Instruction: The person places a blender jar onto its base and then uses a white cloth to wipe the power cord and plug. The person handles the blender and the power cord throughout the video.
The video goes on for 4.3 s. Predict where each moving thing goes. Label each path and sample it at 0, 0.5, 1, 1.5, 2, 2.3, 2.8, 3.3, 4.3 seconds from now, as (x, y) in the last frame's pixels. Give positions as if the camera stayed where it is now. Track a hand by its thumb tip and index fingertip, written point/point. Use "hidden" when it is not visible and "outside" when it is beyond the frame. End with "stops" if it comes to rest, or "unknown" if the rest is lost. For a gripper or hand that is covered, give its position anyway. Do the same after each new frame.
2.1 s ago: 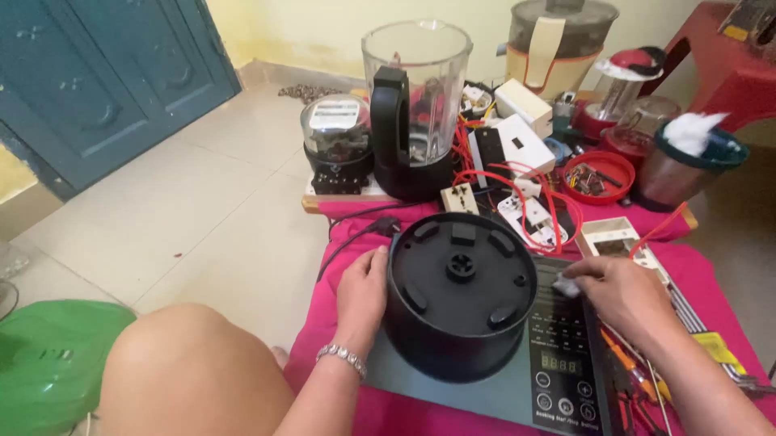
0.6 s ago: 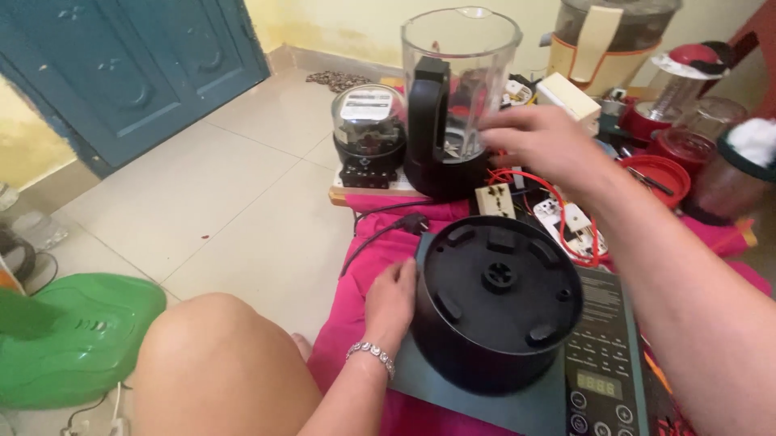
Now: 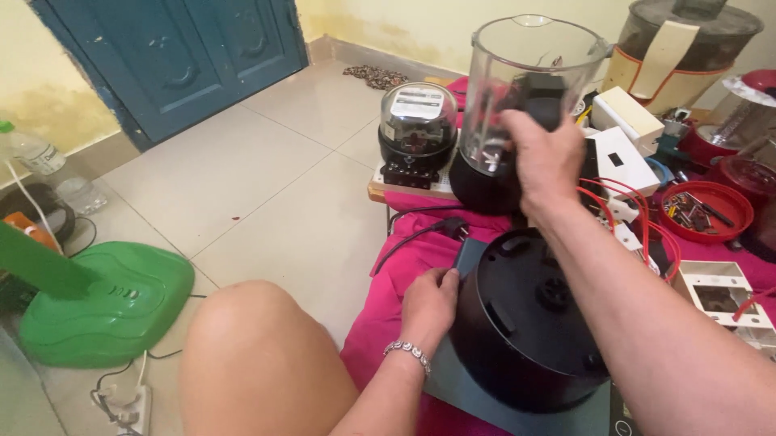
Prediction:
glass blender jar with black handle: (519, 119) (525, 110) (556, 86) (665, 147) (670, 192) (653, 203) (643, 199) (632, 192) (625, 193)
left hand: (457, 273)/(453, 275) (430, 220)/(424, 215) (403, 186)/(428, 181) (467, 237)/(469, 214) (466, 280)/(483, 244) (460, 297)/(469, 251) (470, 304)/(467, 258) (462, 271)/(476, 240) (456, 264)/(477, 238)
right hand: (501, 115)/(518, 109) (593, 87)/(589, 95) outside outside outside outside outside outside outside

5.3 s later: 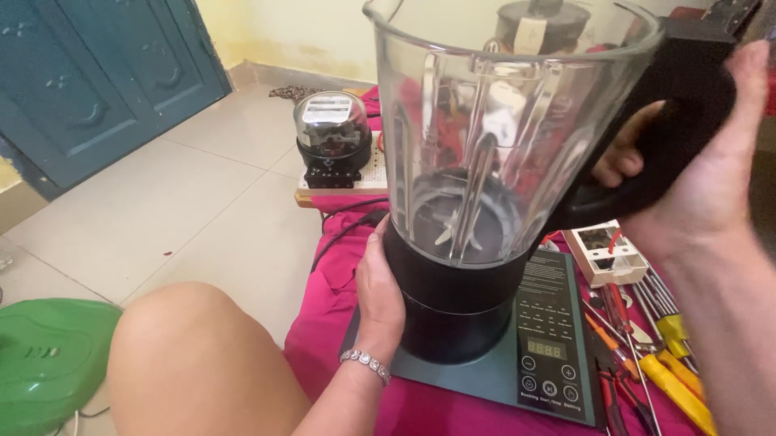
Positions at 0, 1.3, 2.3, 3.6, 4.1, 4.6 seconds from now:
glass blender jar with black handle: (487, 151) (477, 159) (471, 163) (479, 172) (481, 181) (482, 181)
right hand: (763, 59)/(645, 126) (706, 102)/(636, 141) (704, 114)/(640, 117) (511, 319)/(533, 258) (475, 321)/(509, 236) (540, 263)/(506, 238)

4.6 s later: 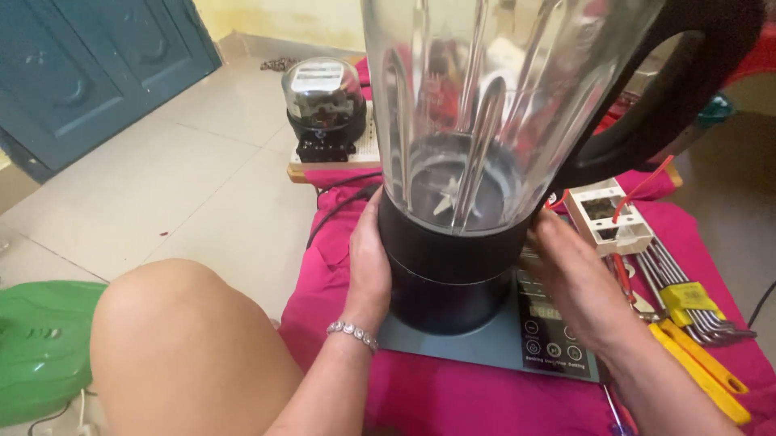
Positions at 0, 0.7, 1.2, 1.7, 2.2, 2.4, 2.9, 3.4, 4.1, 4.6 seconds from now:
glass blender jar with black handle: (479, 127) (511, 133) (509, 216) stops
left hand: (369, 210)/(389, 186) (371, 237)/(383, 207) (372, 250)/(378, 221) (376, 253)/(384, 226) stops
right hand: (543, 226)/(507, 203) (537, 244)/(528, 227) (495, 429)/(505, 348) outside/(581, 370) outside/(581, 357) (565, 432)/(610, 352) outside/(583, 357) outside/(584, 358) (516, 401)/(557, 338) (511, 395)/(550, 335)

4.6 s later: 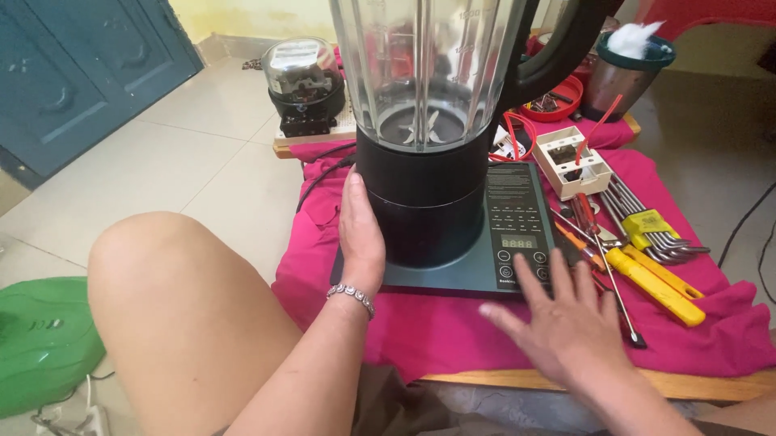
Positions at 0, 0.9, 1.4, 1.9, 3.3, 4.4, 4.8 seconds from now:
glass blender jar with black handle: (427, 79) (427, 79) (427, 79) (427, 79) (427, 79) (413, 72) (402, 71)
left hand: (352, 182)/(360, 167) (353, 181)/(361, 166) (355, 180)/(361, 166) (359, 178)/(360, 164) (358, 186)/(356, 166) (359, 158)/(360, 135) (356, 157)/(358, 136)
right hand: (484, 303)/(518, 254) (495, 301)/(539, 254) (498, 280)/(547, 242) (480, 242)/(506, 215) (493, 221)/(503, 193) (423, 198)/(483, 119) (431, 197)/(479, 117)

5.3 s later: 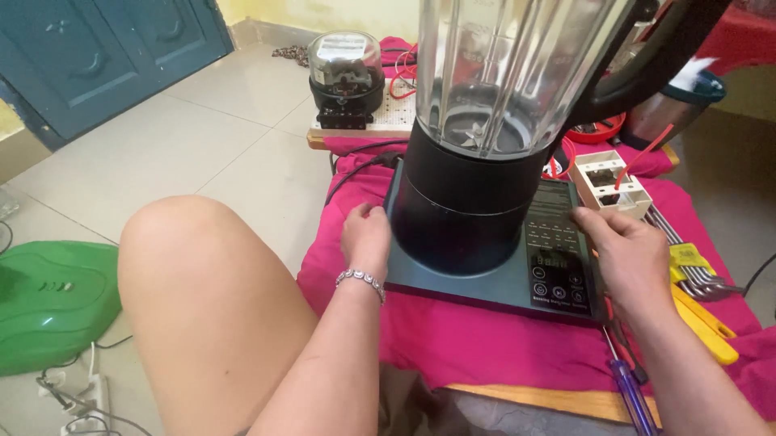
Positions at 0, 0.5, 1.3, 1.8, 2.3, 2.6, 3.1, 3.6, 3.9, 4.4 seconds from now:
glass blender jar with black handle: (500, 82) (499, 92) (487, 99) (500, 82) stops
left hand: (375, 210)/(371, 205) (388, 206)/(386, 240) (383, 215)/(384, 244) (383, 219)/(385, 245) (375, 220)/(377, 240) (372, 220)/(376, 246) (371, 222)/(373, 241) (376, 226)/(373, 244) (376, 224)/(374, 241) (378, 224)/(379, 240)
right hand: (582, 217)/(581, 221) (570, 253)/(584, 257) (562, 227)/(575, 225) (588, 243)/(592, 228) (485, 274)/(525, 244) (414, 334)/(465, 273) (402, 313)/(402, 262) (402, 322)/(385, 259) (437, 321)/(414, 283) (534, 263)/(528, 266)

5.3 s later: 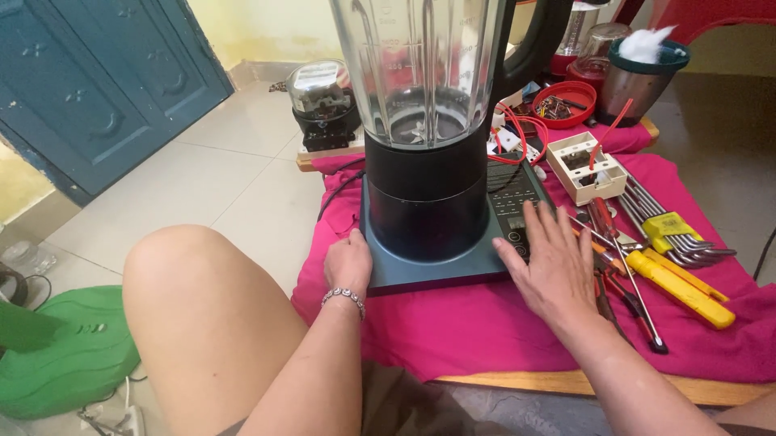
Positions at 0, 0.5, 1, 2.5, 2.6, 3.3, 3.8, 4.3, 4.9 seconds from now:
glass blender jar with black handle: (422, 75) (422, 75) (423, 101) (418, 88) (416, 91) (422, 96) (419, 87) (397, 69) (397, 69)
blender base with control panel: (444, 228) (444, 228) (444, 230) (439, 228) (439, 230) (440, 229) (439, 218) (427, 208) (427, 208)
black power cord with plug: (348, 180) (348, 180) (348, 180) (348, 180) (348, 180) (348, 180) (348, 180) (357, 166) (297, 145)
left hand: (359, 233)/(364, 246) (363, 208)/(364, 199) (366, 178)/(362, 166) (362, 203)/(361, 206) (362, 208)/(358, 209) (368, 217)/(363, 215) (352, 200)/(358, 203) (347, 196)/(337, 189) (290, 169)/(304, 172)
right hand: (497, 238)/(528, 204) (502, 244)/(509, 221) (448, 207)/(486, 171) (544, 227)/(555, 214) (543, 229)/(554, 216) (545, 226)/(558, 217) (549, 212)/(561, 198) (525, 168)/(525, 159) (589, 205)/(591, 203)

